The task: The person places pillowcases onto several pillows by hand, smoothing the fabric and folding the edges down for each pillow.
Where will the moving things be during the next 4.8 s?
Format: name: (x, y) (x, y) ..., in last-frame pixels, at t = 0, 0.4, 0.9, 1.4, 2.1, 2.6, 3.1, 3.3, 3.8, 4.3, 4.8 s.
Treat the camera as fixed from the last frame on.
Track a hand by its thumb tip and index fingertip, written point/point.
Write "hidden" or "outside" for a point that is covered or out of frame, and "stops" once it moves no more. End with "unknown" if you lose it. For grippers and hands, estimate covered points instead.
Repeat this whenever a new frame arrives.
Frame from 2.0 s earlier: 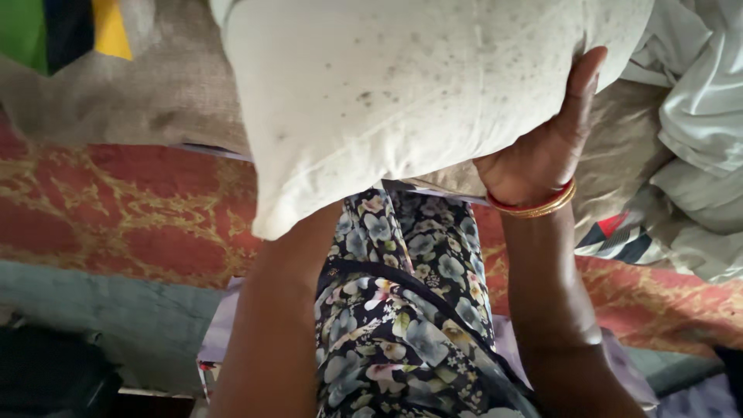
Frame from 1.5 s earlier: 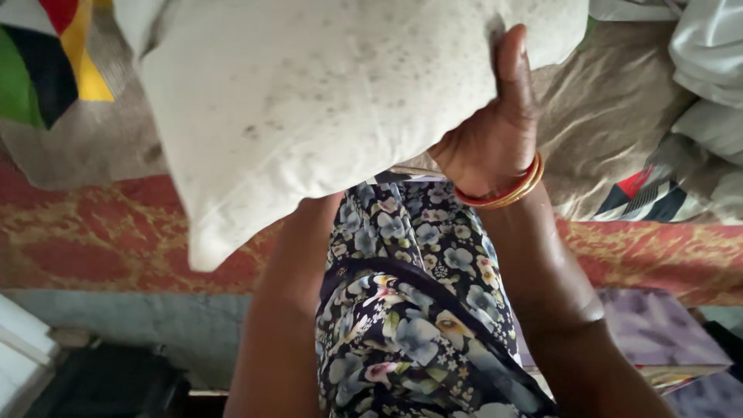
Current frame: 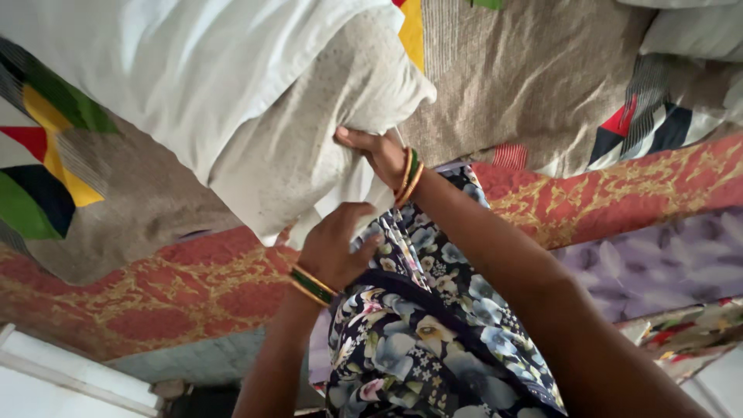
stained off-white pillow: (319, 122) (369, 108) (371, 131) (346, 135) (346, 135) hidden hidden hidden hidden hidden hidden
white pillowcase: (197, 58) (249, 85) (275, 91) (295, 96) (343, 95) (383, 84) (394, 72) (397, 61) (400, 48) (353, 66) (331, 80)
left hand: (377, 236)/(365, 210) (368, 262)/(359, 233) (313, 233)/(306, 216) (267, 240)/(259, 228) (299, 165)/(303, 165) (326, 165)/(292, 141) (349, 152)/(342, 143) (341, 144)/(328, 130) (383, 198)/(374, 184) (309, 102)/(304, 91) (295, 165)/(276, 149)
right hand: (342, 127)/(335, 114) (408, 82)/(399, 71) (423, 116)/(440, 68) (415, 185)/(407, 145) (469, 63)/(481, 59) (481, 65)/(498, 40) (467, 68)/(467, 44) (454, 81)/(441, 66) (374, 126)/(373, 129) (299, 204)/(296, 206) (371, 150)/(361, 156)

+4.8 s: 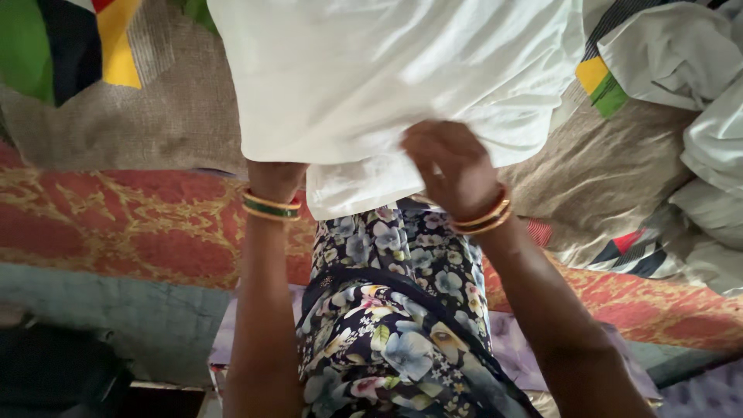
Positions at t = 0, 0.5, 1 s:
white pillowcase: (395, 70) (394, 86) (429, 80)
left hand: (311, 135)/(294, 113) (256, 160)/(270, 164) (329, 170)/(318, 164)
right hand: (414, 140)/(407, 143) (496, 78)/(509, 62) (603, 85)/(619, 89)

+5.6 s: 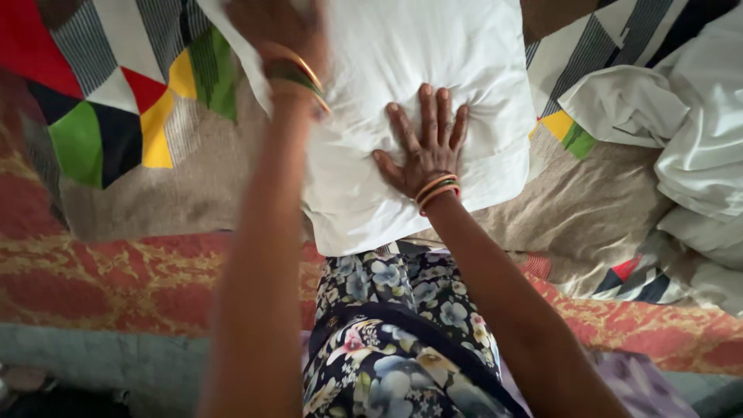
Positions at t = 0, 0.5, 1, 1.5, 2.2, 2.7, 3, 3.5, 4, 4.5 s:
white pillowcase: (401, 87) (410, 97) (405, 119) (358, 126) (392, 122) (103, 148) outside outside outside outside
left hand: outside (387, 96)/(334, 44) (378, 202)/(322, 161) (379, 218)/(350, 185) (314, 179)/(294, 166) outside outside outside outside (359, 123)/(322, 49)
right hand: (377, 153)/(392, 99) (449, 68)/(510, 1) (468, 158)/(516, 116) (440, 197)/(477, 138) (492, 182)/(512, 147) (321, 219)/(330, 146) (44, 237)/(102, 149) (78, 188)/(107, 134) (359, 220)/(383, 196) (412, 172)/(441, 146)

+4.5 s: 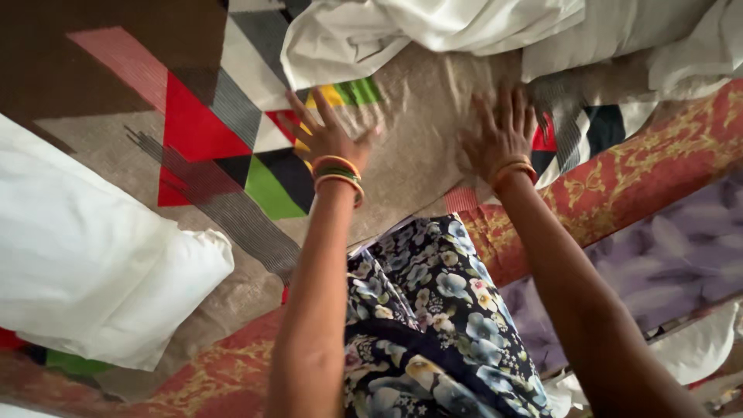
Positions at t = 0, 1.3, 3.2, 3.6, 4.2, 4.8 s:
white pillowcase: (342, 44) outside (452, 83) (444, 76) (464, 54) (551, 97)
plain cream pillow: hidden hidden hidden hidden (228, 63) (357, 22)
left hand: (375, 124)/(308, 84) (343, 120)/(323, 53) unknown
right hand: (461, 138)/(480, 93) (378, 9)/outside (470, 34)/(487, 34) (455, 38)/(469, 32) (490, 19)/(511, 2) (584, 132)/(551, 121)

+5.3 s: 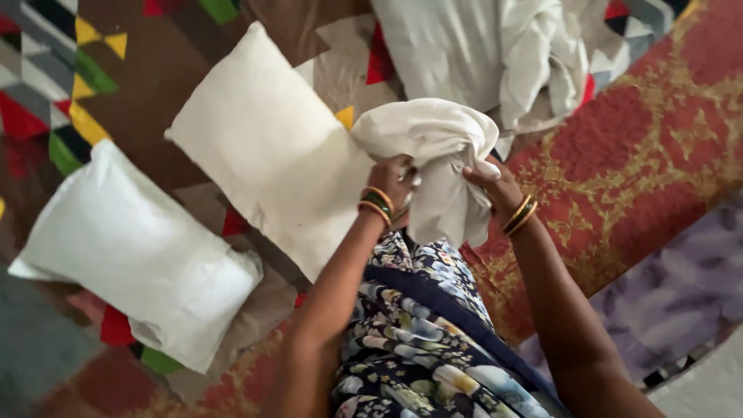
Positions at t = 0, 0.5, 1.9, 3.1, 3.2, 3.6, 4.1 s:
white pillowcase: (441, 157) (499, 178) (438, 176) (508, 126) (496, 131) (477, 131) (286, 211)
left hand: (416, 171)/(413, 163) (417, 145)/(416, 138) (428, 126)/(414, 121) (290, 141)/(279, 130) (272, 148)/(271, 138) (201, 118)/(201, 112) (115, 231)/(119, 229)
right hand: (467, 170)/(463, 157) (420, 284)/(404, 237) (422, 170)/(433, 140) (559, 100)/(562, 86) (556, 104)/(559, 90) (557, 131)/(559, 117) (446, 258)/(441, 245)

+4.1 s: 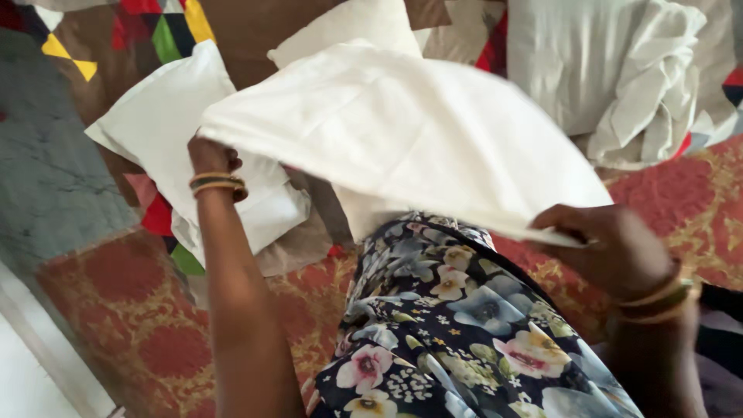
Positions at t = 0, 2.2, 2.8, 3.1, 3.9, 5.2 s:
white pillowcase: (406, 139) (466, 62) (472, 59) stops
plain cream pillow: (354, 29) (354, 29) (362, 74) (296, 85) (423, 102) (422, 68)
left hand: (214, 119)/(216, 119) (386, 129)/(379, 129) (346, 157)/(314, 161) (253, 179)/(220, 193) (395, 198)/(381, 193) (426, 153)/(401, 124)
right hand: (532, 243)/(531, 230) (520, 182)/(522, 178) (445, 174)/(460, 164) (384, 196)/(391, 183) (507, 242)/(519, 234) (478, 149)/(495, 109)

